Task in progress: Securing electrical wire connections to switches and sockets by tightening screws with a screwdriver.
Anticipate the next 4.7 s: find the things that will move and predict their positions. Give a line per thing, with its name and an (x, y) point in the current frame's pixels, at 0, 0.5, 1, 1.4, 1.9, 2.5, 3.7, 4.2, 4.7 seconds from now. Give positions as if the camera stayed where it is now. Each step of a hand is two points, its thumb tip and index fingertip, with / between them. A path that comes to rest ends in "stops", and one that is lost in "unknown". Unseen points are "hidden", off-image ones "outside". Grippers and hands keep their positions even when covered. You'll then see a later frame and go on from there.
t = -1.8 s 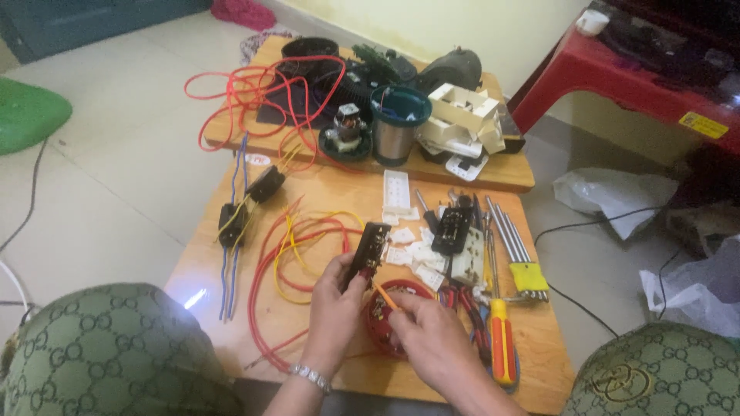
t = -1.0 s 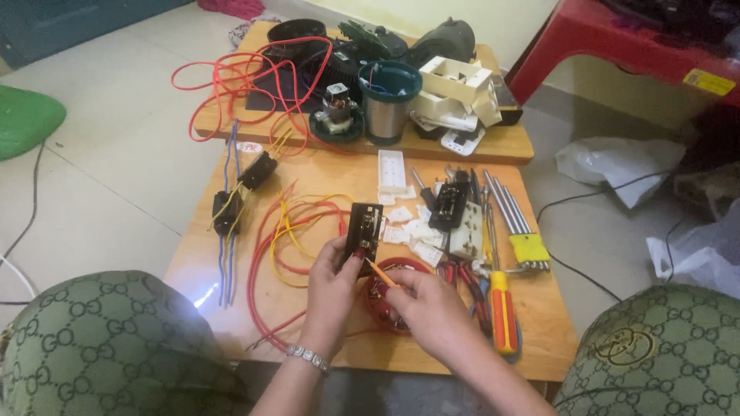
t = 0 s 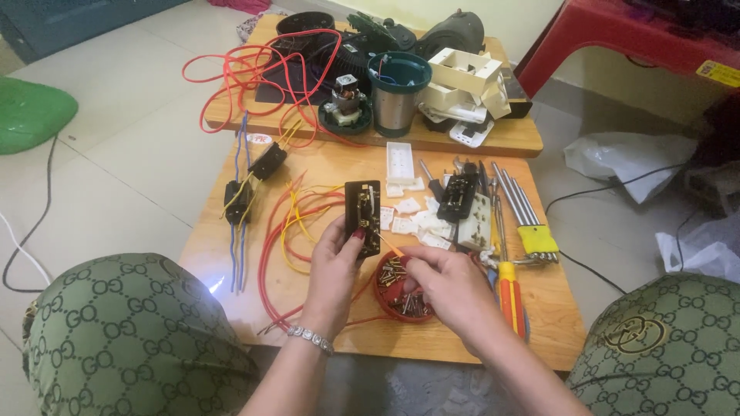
thin orange screwdriver: (401, 254) (415, 271) (401, 252) (407, 252) (415, 257) (411, 252) (402, 252) (420, 291) (420, 289)
left hand: (360, 238)/(361, 214) (364, 239)/(374, 216) (366, 235)/(366, 212) (363, 234)/(362, 211) (362, 235)/(361, 217) (351, 228)/(357, 222) (377, 234)/(371, 219) (367, 232)/(371, 222) (375, 241)/(375, 220)
right hand: (412, 265)/(399, 256) (417, 265)/(408, 269) (419, 267)/(400, 255) (422, 268)/(403, 248) (417, 264)/(405, 247) (422, 271)/(408, 252) (413, 268)/(400, 237) stops

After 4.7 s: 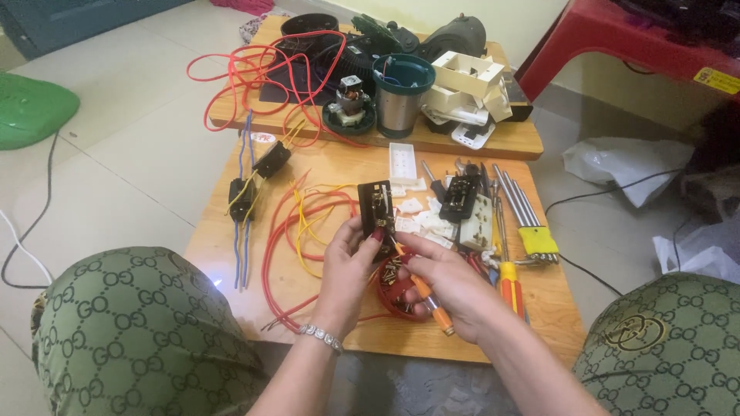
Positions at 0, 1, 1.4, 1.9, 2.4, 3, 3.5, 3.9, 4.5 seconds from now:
black socket plate with brass terminals: (377, 216) (382, 223) (381, 222) (383, 223) (389, 227) (384, 227) (366, 218) (383, 230) (358, 219)
thin orange screwdriver: (421, 285) (412, 258) (409, 247) (409, 254) (413, 252) hidden hidden hidden hidden
left hand: (377, 237)/(378, 217) (383, 237)/(380, 217) (380, 235)/(375, 216) (371, 233)/(372, 207) (382, 239)/(379, 213) (379, 243)/(376, 219) (363, 229)/(353, 211) (375, 231)/(375, 220) (350, 225)/(348, 222)
right hand: (410, 264)/(398, 234) (432, 261)/(415, 231) (426, 262)/(412, 237) (423, 273)/(404, 239) (428, 266)/(408, 244) (428, 264)/(402, 247) (440, 254)/(416, 238) (436, 250)/(414, 230) (431, 264)/(408, 256)

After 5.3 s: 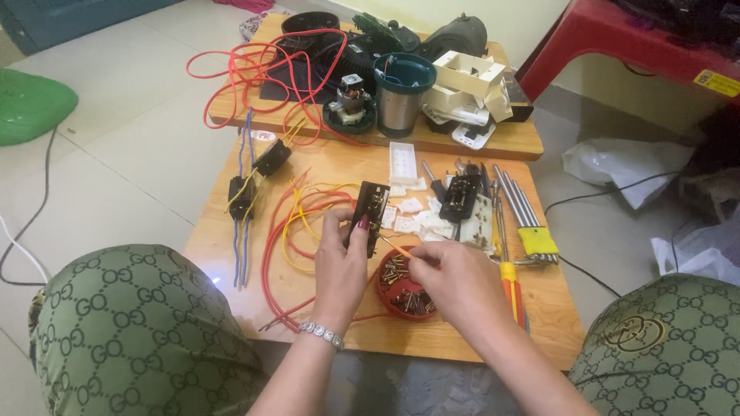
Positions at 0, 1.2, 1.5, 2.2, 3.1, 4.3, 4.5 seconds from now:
black socket plate with brass terminals: (369, 216) (375, 219) (375, 217) (375, 216) (378, 216) (407, 223) (410, 223)
thin orange screwdriver: (402, 251) (403, 252) (406, 255) (406, 254) (414, 261) (432, 240) (434, 240)
left hand: (362, 225)/(362, 215) (370, 223)/(370, 219) (369, 224)/(371, 219) (369, 223)/(370, 217) (369, 224)/(371, 217) (373, 230)/(395, 227) (368, 225)/(401, 223)
right hand: (415, 266)/(409, 263) (421, 259)/(412, 264) (420, 272)/(423, 268) (424, 262)/(417, 278) (417, 274)/(408, 262) (390, 243)/(403, 238) (397, 256)/(408, 236)

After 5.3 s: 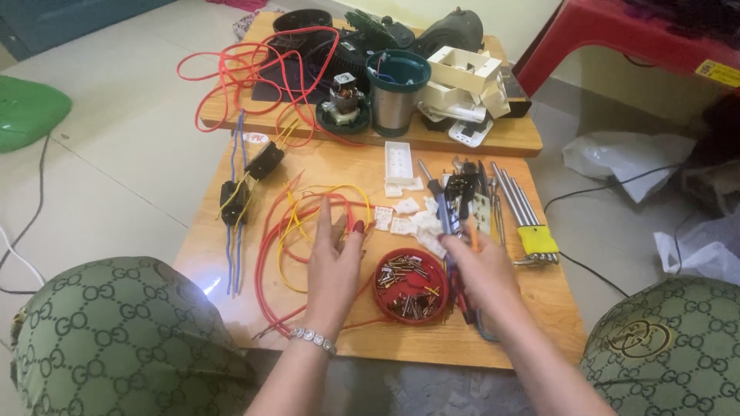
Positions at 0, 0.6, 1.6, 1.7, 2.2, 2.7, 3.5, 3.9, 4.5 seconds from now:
thin orange screwdriver: (473, 235) (477, 208) (459, 246) (455, 252) (447, 261) (443, 249) (385, 271) (398, 286) (404, 306)
black switch with yellow wires: (265, 161) (265, 161) (265, 161) (265, 161) (265, 161) (288, 177) (332, 230) (337, 231) (341, 244)
black switch with blue wires: (234, 202) (234, 202) (210, 191) (201, 191) (193, 200) (237, 207) stops
left hand: (362, 225)/(323, 198) (361, 251)/(327, 201) (209, 220)/(155, 220) (197, 224)/(152, 213) (201, 229)/(197, 215) (288, 242)/(283, 225) (339, 260)/(369, 289) (335, 256)/(356, 303) (303, 218)/(341, 222)
right hand: (439, 242)/(456, 241) (440, 226)/(473, 197) (448, 255)/(450, 251) (446, 263)/(448, 260) (438, 269)/(438, 259) (431, 259)/(422, 252) (363, 261)/(363, 287) (372, 272)/(369, 281) (375, 302)/(358, 295)

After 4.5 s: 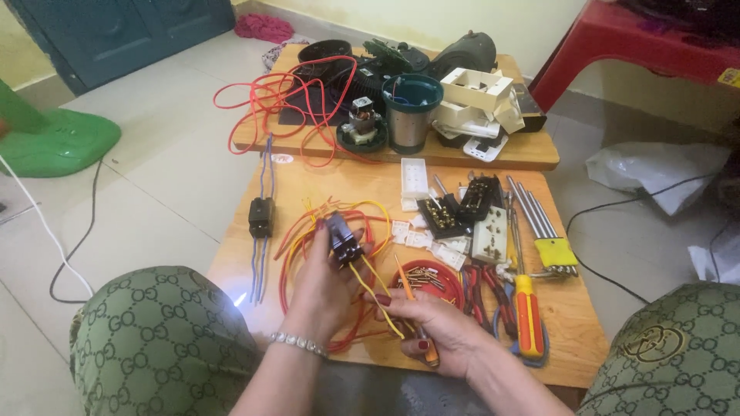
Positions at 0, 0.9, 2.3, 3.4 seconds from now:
thin orange screwdriver: (415, 310) (464, 293) (419, 287) (422, 290)
black switch with yellow wires: (342, 238) (368, 238) (406, 257) (403, 259)
left hand: (320, 227)/(354, 231) (342, 225)/(365, 229) (389, 240)/(394, 237) (375, 242)/(397, 249)
right hand: (387, 305)/(372, 299) (455, 291)/(438, 274) (437, 302)/(430, 292) (440, 302)/(429, 293)

